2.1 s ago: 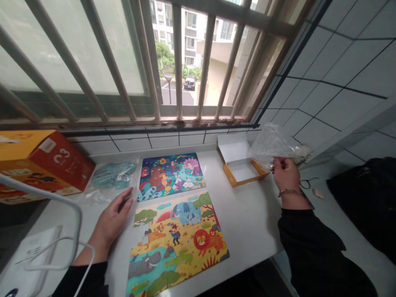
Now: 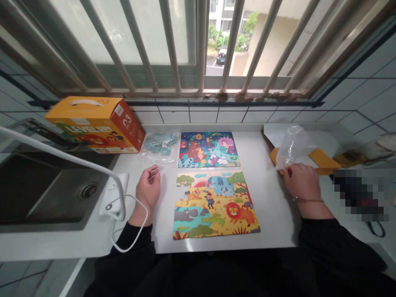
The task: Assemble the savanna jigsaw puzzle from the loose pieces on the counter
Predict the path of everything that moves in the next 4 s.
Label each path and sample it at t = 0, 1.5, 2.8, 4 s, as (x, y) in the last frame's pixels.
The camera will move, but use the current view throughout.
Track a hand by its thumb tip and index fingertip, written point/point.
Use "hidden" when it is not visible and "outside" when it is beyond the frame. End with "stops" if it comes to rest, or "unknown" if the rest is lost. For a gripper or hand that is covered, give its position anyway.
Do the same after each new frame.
savanna jigsaw puzzle: (213, 204) (225, 203) stops
empty clear plastic bag: (293, 148) (265, 158) stops
left hand: (158, 174)/(156, 167) (213, 232)/(209, 205) unknown
right hand: (284, 169)/(289, 173) (239, 217)/(235, 198) (239, 217)/(235, 202) (189, 183)/(191, 167)

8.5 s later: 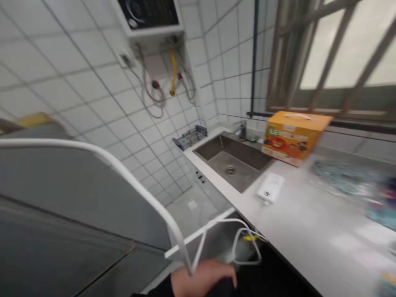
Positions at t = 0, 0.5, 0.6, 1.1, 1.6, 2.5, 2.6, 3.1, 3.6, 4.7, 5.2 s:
left hand: (234, 296)/(236, 293) outside outside outside outside outside outside outside outside outside outside

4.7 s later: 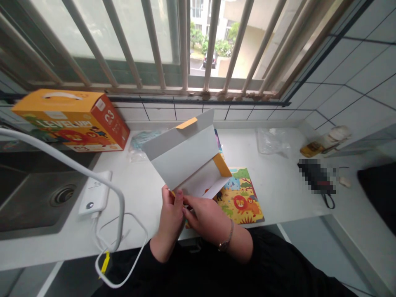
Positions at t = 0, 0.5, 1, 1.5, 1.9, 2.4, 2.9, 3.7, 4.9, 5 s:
open yellow box with white lid: (192, 167) (189, 170) (201, 169) (261, 142) stops
single savanna puzzle piece: hidden (220, 176) (250, 173) (273, 170) (258, 162) (196, 185) (196, 186) hidden (208, 182) (208, 182)
left hand: (179, 188)/(176, 189) (174, 185)/(172, 189) (191, 185)/(189, 183) (199, 227)/(203, 215) (199, 233)/(205, 219) (198, 229)/(204, 226) (196, 206)/(201, 192) (199, 206)/(200, 189) (208, 187)/(206, 174) (201, 176)/(200, 166)
right hand: (181, 210)/(176, 201) (223, 179)/(221, 175) unknown

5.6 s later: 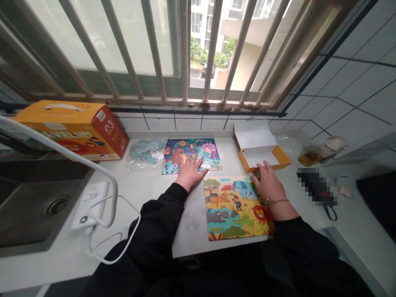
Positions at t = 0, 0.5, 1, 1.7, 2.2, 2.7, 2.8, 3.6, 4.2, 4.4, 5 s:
savanna jigsaw puzzle: (237, 208) (237, 208) (237, 208) (241, 206) (247, 188) (237, 165) (236, 163) (232, 154) (211, 153) stops
dark blue jigsaw puzzle: (192, 155) (184, 157) (180, 158) (175, 157) stops
open yellow box with white lid: (260, 150) (259, 151) (250, 151) (171, 146) (175, 153) (171, 153) (172, 153) (178, 154) (190, 159) (203, 159) (236, 152)
single savanna puzzle piece: (208, 192) (208, 192) (208, 192) (208, 192) (218, 177) (213, 158) (213, 156) (208, 150) hidden hidden hidden
left hand: (207, 169)/(203, 157) (198, 171)/(194, 159) (196, 173)/(191, 162) (161, 166)/(157, 163) (162, 168)/(161, 164) (157, 167)/(157, 164) (157, 167)/(158, 165) (161, 163)/(161, 160) (173, 166)/(172, 161) (188, 166)/(187, 162) (194, 173)/(194, 175)
right hand: (254, 175)/(256, 165) (256, 170)/(255, 169) (245, 177)/(240, 175) (222, 239)/(219, 208) (234, 213)/(230, 189) (223, 181)/(220, 165) (222, 177)/(220, 162) (219, 167)/(217, 154) (230, 159)/(226, 149) (232, 168)/(235, 160) (265, 156)/(261, 162)

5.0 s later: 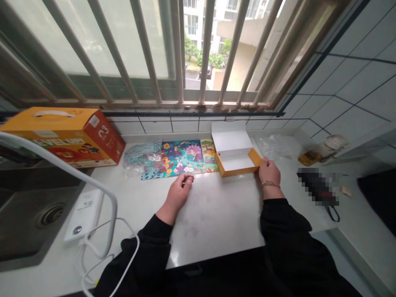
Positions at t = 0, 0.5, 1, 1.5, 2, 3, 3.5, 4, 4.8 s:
clear bag of teal puzzle pieces: (142, 158) (142, 158) (139, 170) (160, 190) (168, 192) (171, 192) (171, 194) (171, 194) (167, 197)
left hand: (191, 178)/(192, 179) (148, 173)/(146, 166) (149, 169)/(150, 171) (150, 171)/(150, 168) (165, 174)/(164, 176) (168, 173)/(169, 169) (169, 175)/(170, 173) (169, 172)/(171, 170) (163, 171)/(165, 173)
right hand: (264, 158)/(260, 164) (191, 181)/(191, 178) (163, 205)/(155, 204) (183, 182)/(178, 178) (181, 182)/(180, 174) (182, 178)/(183, 169) (183, 176)/(182, 175) (183, 178)/(181, 176) (173, 191)/(176, 173)

